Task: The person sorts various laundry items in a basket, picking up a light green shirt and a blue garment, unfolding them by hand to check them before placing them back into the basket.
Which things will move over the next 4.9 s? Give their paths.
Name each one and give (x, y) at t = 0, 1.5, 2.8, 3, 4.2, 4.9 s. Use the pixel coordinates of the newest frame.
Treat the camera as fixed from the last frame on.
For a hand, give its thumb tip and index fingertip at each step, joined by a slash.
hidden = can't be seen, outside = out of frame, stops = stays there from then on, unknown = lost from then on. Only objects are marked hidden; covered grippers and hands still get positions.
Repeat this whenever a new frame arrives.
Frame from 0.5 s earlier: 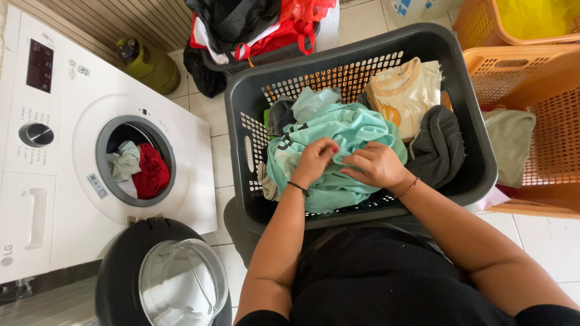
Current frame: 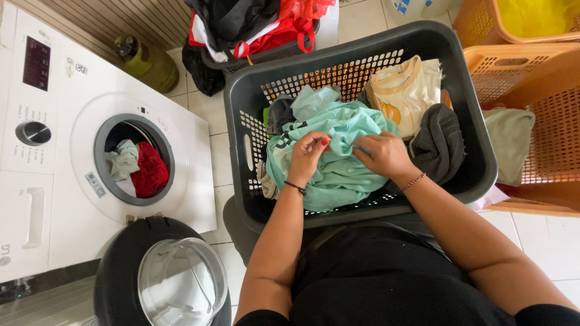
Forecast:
left hand: (326, 140)/(328, 138) (329, 143)/(329, 137) (312, 138)/(307, 132) (294, 129)/(301, 138) (329, 152)/(331, 147) (316, 141)/(319, 138)
right hand: (356, 152)/(358, 135) (351, 154)/(359, 149) (374, 128)/(377, 114) (351, 159)/(352, 141) (347, 153)/(341, 146) (368, 136)/(368, 135)

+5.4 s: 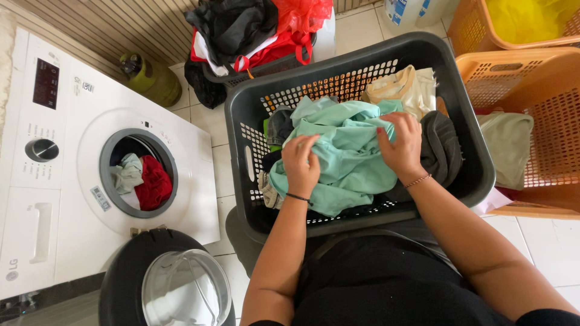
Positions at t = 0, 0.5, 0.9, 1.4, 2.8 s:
left hand: (313, 151)/(316, 136) (338, 168)/(337, 169) (343, 160)/(336, 159) (343, 156)/(342, 154) (326, 149)/(316, 140)
right hand: (381, 131)/(382, 125) (365, 143)/(365, 142) (387, 125)/(387, 125) (372, 133)/(371, 132) (365, 145)/(369, 144)

